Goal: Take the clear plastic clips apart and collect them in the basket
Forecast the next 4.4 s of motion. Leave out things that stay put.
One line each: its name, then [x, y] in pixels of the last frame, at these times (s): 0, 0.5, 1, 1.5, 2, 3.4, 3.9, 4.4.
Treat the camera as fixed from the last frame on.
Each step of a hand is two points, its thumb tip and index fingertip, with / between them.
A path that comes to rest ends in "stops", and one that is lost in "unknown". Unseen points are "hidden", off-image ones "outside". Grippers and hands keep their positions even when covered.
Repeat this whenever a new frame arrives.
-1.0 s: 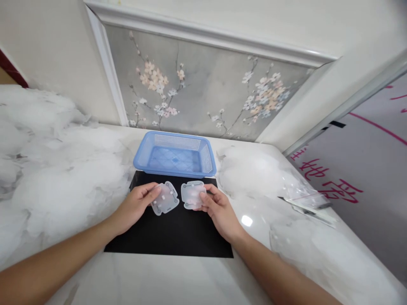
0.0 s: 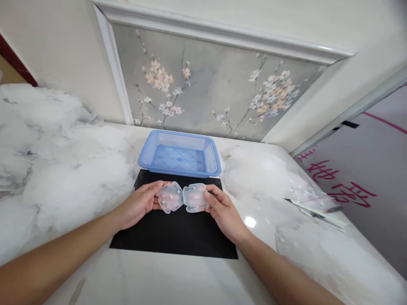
clear plastic clip: [170, 197] [170, 198] [175, 210] [180, 180] [185, 154] stops
clear plastic clip: [195, 197] [194, 200] [178, 210] [182, 181] [187, 154] stops
clear plastic clip: hidden hidden hidden [14, 304] [19, 290] [185, 210] hidden hidden
bunch of clear plastic clips: hidden hidden hidden [75, 227] [92, 221] [135, 203] stops
left hand: [166, 180]/[176, 184] [166, 180]/[176, 185] [166, 185]/[179, 183] [97, 160]/[109, 151] [118, 200]/[130, 173] [178, 210]/[180, 196] [169, 217]/[179, 211] [177, 216]/[181, 208]
right hand: [206, 191]/[201, 191] [207, 191]/[200, 194] [178, 222]/[165, 210] [155, 177]/[145, 169] [45, 283]/[49, 285] [194, 205]/[194, 205] unknown

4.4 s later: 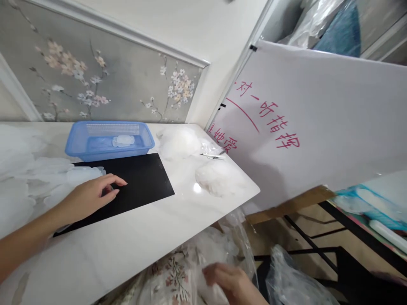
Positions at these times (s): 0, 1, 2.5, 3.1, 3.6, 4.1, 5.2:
clear plastic clip: hidden [137, 206] [121, 174] [125, 169] [126, 171] [133, 169] [135, 168]
left hand: [119, 190]/[124, 185] [128, 191]/[135, 191] [117, 187]/[114, 192] unknown
right hand: [207, 270]/[206, 280] [150, 200]/[155, 198] [131, 174]/[136, 176] [137, 170]/[141, 173] [138, 169]/[141, 173] [142, 166]/[147, 165] [149, 168]/[141, 168]

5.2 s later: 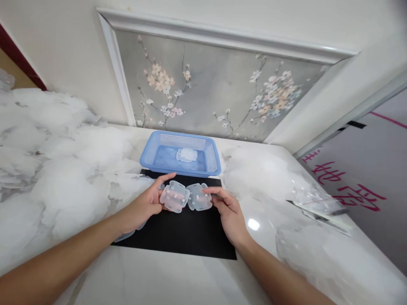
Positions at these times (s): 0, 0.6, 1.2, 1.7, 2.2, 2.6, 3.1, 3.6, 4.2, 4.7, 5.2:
clear plastic clip: [199, 197] [201, 196] [202, 196] [201, 187] [178, 207] [197, 201] [211, 213] [206, 215] [214, 210] [222, 212] [222, 216]
clear plastic clip: [174, 197] [176, 210] [174, 204] [174, 205] [176, 210] [197, 202] [211, 214] [206, 216] [214, 211] [222, 213] [222, 217]
bunch of clear plastic clips: [137, 195] [137, 195] [137, 195] [137, 195] [137, 195] [137, 195] [140, 207] [169, 206] [165, 207] [165, 214] [165, 214]
clear plastic clip: hidden hidden hidden hidden hidden hidden hidden [185, 211] [191, 207] [203, 199] [203, 202]
left hand: [167, 210]/[175, 175] [176, 195]/[174, 201] [173, 185]/[175, 187] [169, 180]/[176, 187] [172, 188]/[179, 189] [166, 188]/[167, 188] [161, 198]/[153, 197] [176, 212]/[181, 215] [164, 201]/[171, 190] [167, 184]/[163, 188] [165, 191]/[169, 181]

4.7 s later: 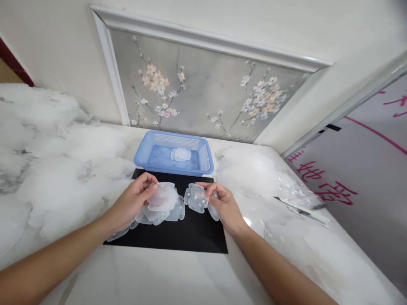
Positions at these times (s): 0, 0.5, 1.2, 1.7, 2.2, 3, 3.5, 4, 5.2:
clear plastic clip: [163, 197] [164, 196] [165, 199] [165, 196] [166, 193] [164, 200] [172, 208] [173, 208] hidden
left hand: [161, 183]/[157, 187] [159, 189]/[163, 180] [163, 204]/[173, 189] [162, 207]/[172, 186] [159, 208]/[172, 184] [165, 209]/[171, 189] [168, 219]/[180, 196] [170, 218]/[180, 196] [158, 200]/[163, 201]
right hand: [202, 193]/[207, 197] [202, 195]/[209, 198] [201, 197]/[208, 200] [201, 191]/[202, 195] [207, 185]/[208, 190] [186, 161]/[190, 158] [178, 210]/[182, 197] [177, 210]/[182, 197] [192, 219]/[189, 210]

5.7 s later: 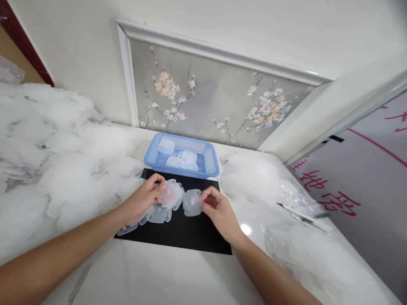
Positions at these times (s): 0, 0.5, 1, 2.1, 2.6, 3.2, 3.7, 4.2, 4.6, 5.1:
clear plastic clip: [170, 194] [173, 194] [172, 195] [173, 194] [178, 200] [193, 223] [196, 220] [212, 218] [216, 217] [217, 215]
clear plastic clip: [192, 202] [196, 192] [196, 192] [198, 196] [197, 198] [194, 224] [197, 221] [213, 219] [217, 218] [218, 215]
clear plastic clip: hidden hidden hidden hidden hidden [174, 194] [175, 195] [189, 200] [193, 198] [196, 196]
left hand: [170, 182]/[165, 186] [166, 194]/[175, 180] [170, 204]/[177, 175] [176, 199]/[180, 188] [175, 205]/[182, 188] [167, 178]/[169, 185] [167, 193]/[174, 182] [171, 197]/[174, 183] [171, 191]/[173, 183] [167, 193]/[164, 196]
right hand: [198, 201]/[204, 202] [207, 202]/[202, 184] [202, 199]/[200, 184] [217, 182]/[205, 184] [205, 190]/[199, 188] [181, 211]/[176, 201] [185, 206]/[179, 207] [201, 188]/[201, 197] [205, 187]/[206, 196] [209, 184]/[208, 196]

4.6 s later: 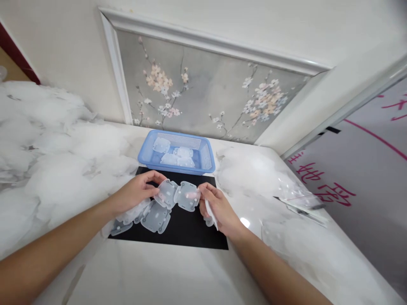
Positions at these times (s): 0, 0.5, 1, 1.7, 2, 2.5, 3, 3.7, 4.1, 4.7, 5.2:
clear plastic clip: [211, 214] [211, 212] [211, 212] [210, 221] [205, 220] [210, 219] [200, 227] [205, 224] [205, 221] [207, 219] hidden
clear plastic clip: [212, 215] [213, 213] [212, 213] [210, 222] [206, 221] [211, 220] [201, 228] [206, 225] [205, 222] [208, 220] hidden
clear plastic clip: [187, 196] [190, 194] [189, 195] [189, 204] [192, 212] [199, 207] [198, 219] [203, 221] [204, 219] [206, 216] hidden
clear plastic clip: [167, 194] [162, 195] [161, 196] [168, 195] [169, 199] [198, 204] [198, 217] [203, 219] [203, 217] [206, 216] hidden
clear plastic clip: [156, 218] [156, 218] [156, 218] [156, 218] [156, 218] [154, 220] [165, 202] [178, 202] [181, 196] [198, 206] [190, 210]
clear plastic clip: hidden hidden hidden hidden hidden hidden hidden hidden [140, 198] [166, 195] [172, 198]
left hand: [164, 190]/[167, 182] [161, 192]/[157, 196] [161, 193]/[155, 192] [166, 186]/[161, 186] [170, 189]/[165, 189] [157, 214]/[170, 205] [169, 189]/[172, 185] [140, 197]/[155, 195] [151, 194]/[145, 197] [166, 182]/[168, 180] [169, 186]/[175, 180]
right hand: [200, 184]/[200, 194] [203, 181]/[203, 193] [202, 182]/[202, 193] [194, 198]/[194, 189] [189, 193]/[189, 189] [197, 191]/[206, 202] [186, 206]/[186, 191] [188, 192]/[185, 195] [192, 190]/[186, 188] [194, 191]/[207, 200] [185, 206]/[181, 193]

